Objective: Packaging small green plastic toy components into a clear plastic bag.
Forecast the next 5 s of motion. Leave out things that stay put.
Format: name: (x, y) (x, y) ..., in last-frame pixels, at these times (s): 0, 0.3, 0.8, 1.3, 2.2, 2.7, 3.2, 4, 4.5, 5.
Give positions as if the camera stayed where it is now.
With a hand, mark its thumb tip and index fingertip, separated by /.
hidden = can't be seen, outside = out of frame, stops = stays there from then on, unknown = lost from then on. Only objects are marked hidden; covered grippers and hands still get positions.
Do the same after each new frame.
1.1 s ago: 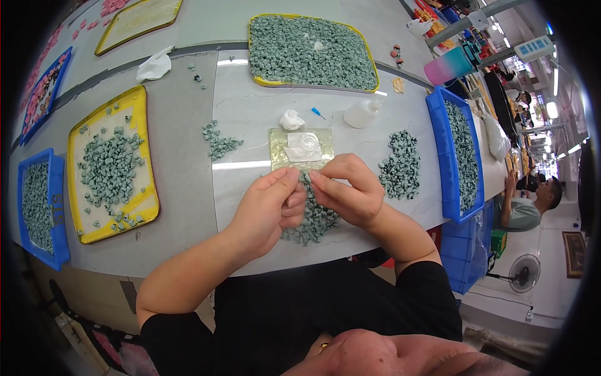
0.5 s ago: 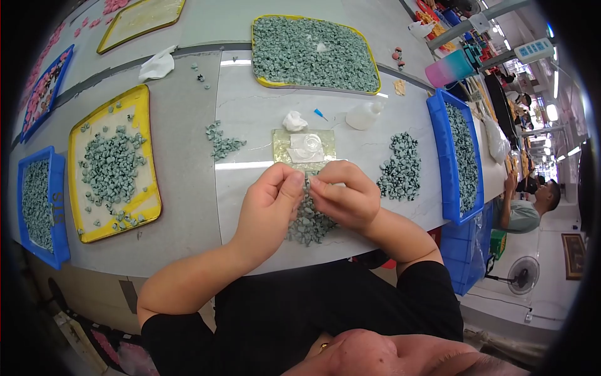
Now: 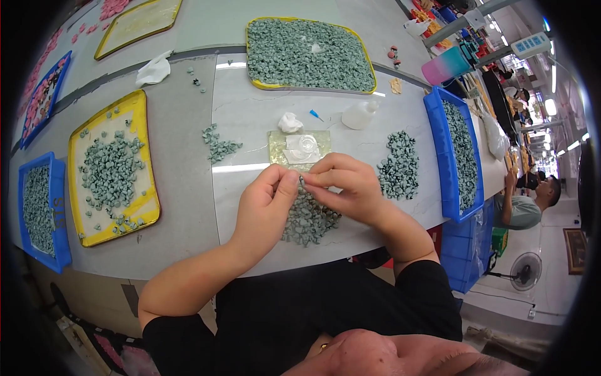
small green and black toy piece: hidden hidden (361, 163) (330, 163) (314, 146) (314, 146) (324, 150) (303, 181) stops
left hand: (293, 172)/(296, 187) (301, 177)/(298, 194) (290, 175)/(300, 174) (293, 178)/(304, 173) (292, 179)/(298, 172) (288, 172)/(303, 182) (295, 176)/(308, 166) (288, 169)/(296, 193) (291, 171)/(295, 191) (289, 174)/(295, 197)
right hand: (316, 184)/(313, 176) (382, 156)/(379, 149) (367, 168)/(366, 159) (335, 170)/(331, 158) (333, 163)/(320, 146) (326, 158)/(320, 145) (332, 153)/(326, 151) (314, 191)/(308, 181) (310, 199)/(308, 187) (307, 194)/(306, 183)

